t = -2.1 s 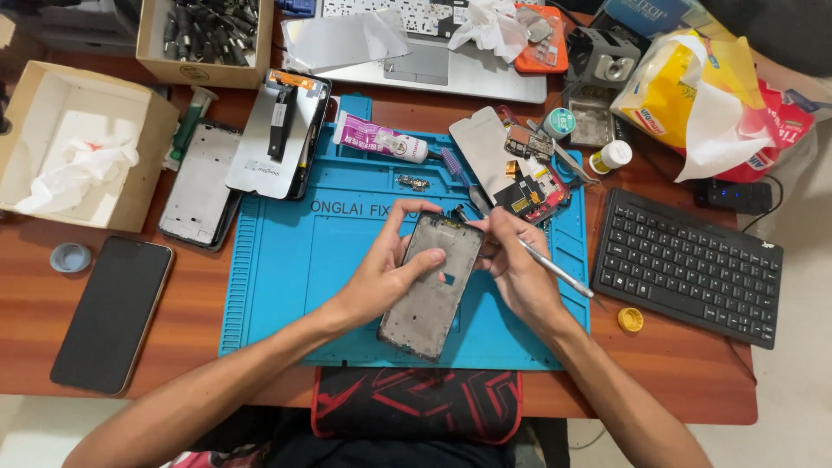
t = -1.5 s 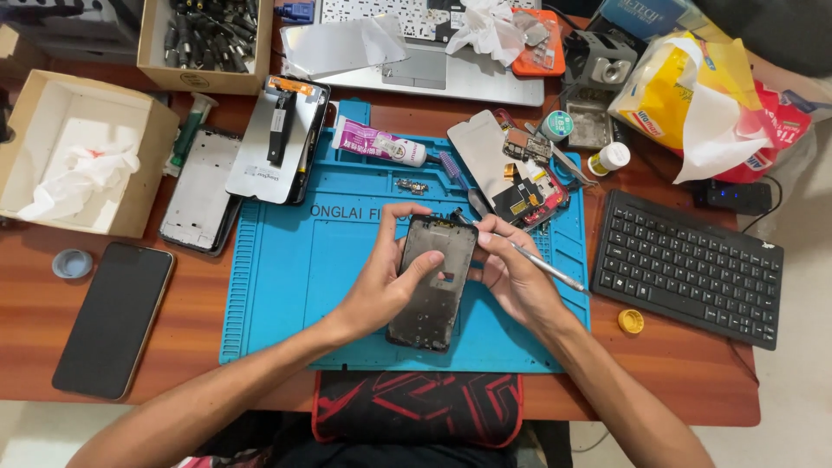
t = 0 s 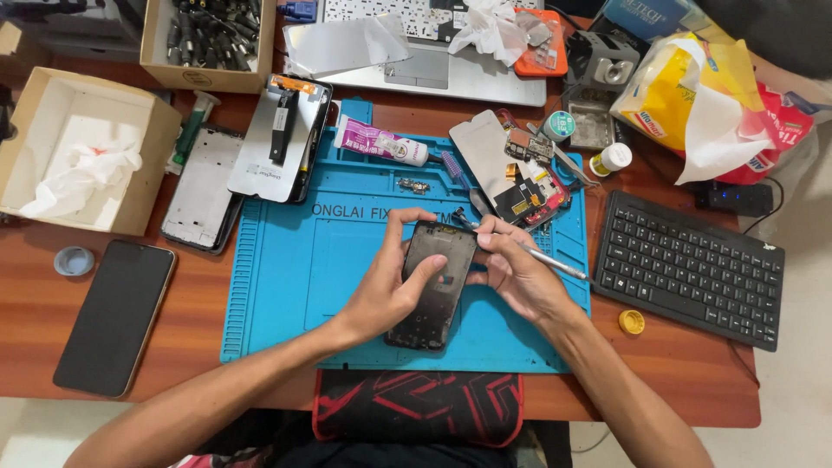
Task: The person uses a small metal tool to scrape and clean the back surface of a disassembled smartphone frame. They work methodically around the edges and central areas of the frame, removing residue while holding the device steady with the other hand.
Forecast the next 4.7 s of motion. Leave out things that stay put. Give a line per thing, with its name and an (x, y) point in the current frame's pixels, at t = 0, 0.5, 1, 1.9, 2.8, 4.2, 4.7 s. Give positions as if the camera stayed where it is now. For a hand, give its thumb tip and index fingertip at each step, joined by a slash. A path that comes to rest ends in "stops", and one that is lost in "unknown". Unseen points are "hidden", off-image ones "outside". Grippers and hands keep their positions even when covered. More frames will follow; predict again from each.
gray smartphone frame: (430, 286) (428, 286) (427, 294) (419, 282) (398, 263) (399, 275) (412, 283)
silver metal scraping knife: (538, 256) (526, 287) (499, 281) (496, 270) (476, 285) (483, 288) (472, 282)
left hand: (438, 256)/(436, 220) (433, 251)/(430, 215) (439, 261)/(441, 230) (432, 251)/(433, 215) (425, 250)/(386, 199) (422, 251)/(405, 213) (410, 238)/(416, 221)
right hand: (474, 234)/(476, 238) (476, 234)/(470, 224) (469, 238)/(470, 243) (468, 238)/(473, 247) (443, 252)/(441, 251) (452, 247)/(436, 235) (451, 257)/(457, 254)

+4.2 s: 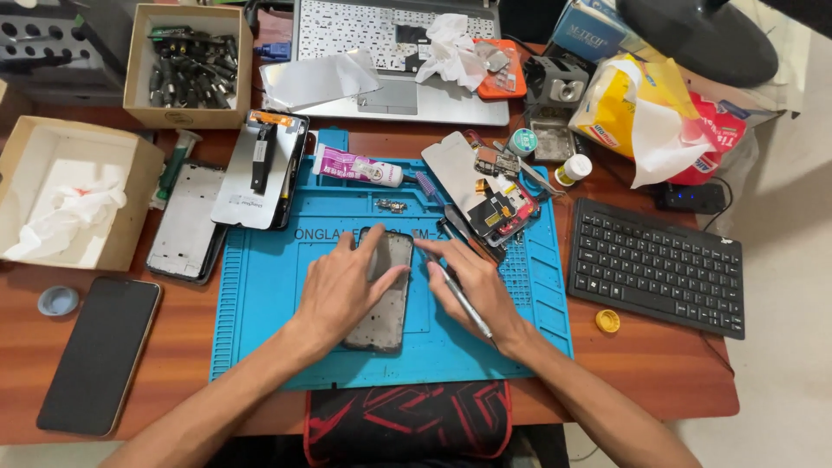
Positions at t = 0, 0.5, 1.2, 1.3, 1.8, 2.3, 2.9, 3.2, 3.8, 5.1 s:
gray smartphone frame: (381, 291) (393, 298) (405, 301) (403, 301) (380, 277) (365, 272) stops
left hand: (402, 267)/(383, 232) (389, 255)/(394, 239) (388, 260)/(393, 243) (387, 257)/(392, 238) (416, 288)/(366, 224) (395, 281)/(370, 219) (390, 281)/(370, 220) (386, 282)/(377, 220) (380, 280)/(380, 215) (379, 280)/(380, 214)
right hand: (427, 260)/(412, 249) (428, 270)/(434, 267) (425, 271)/(428, 271) (425, 271)/(430, 271) (424, 269)/(430, 270) (425, 274)/(428, 272) (427, 276)/(432, 275) (433, 271)/(428, 262) stops

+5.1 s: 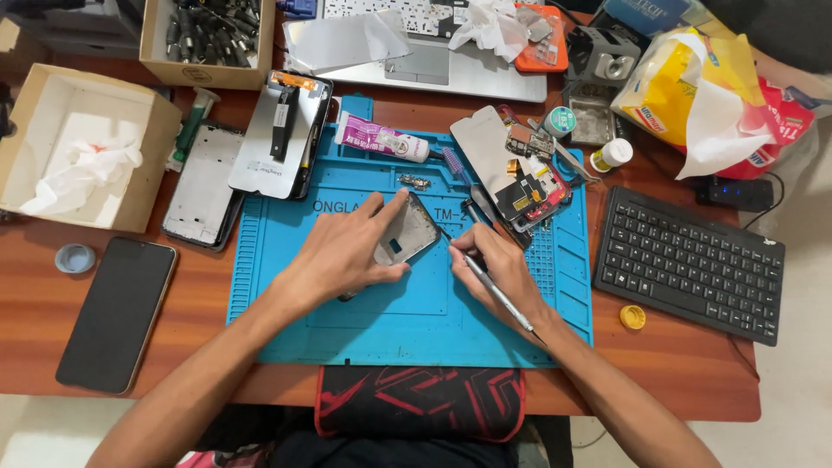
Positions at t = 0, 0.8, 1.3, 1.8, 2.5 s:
left hand: (400, 260)/(404, 191) (400, 260)/(403, 190) (412, 269)/(422, 187) (409, 277)/(430, 201) (418, 265)/(395, 199)
right hand: (450, 250)/(455, 249) (454, 249)/(457, 248) (458, 234)/(461, 224) (459, 242)/(465, 247) (446, 257)/(445, 250)

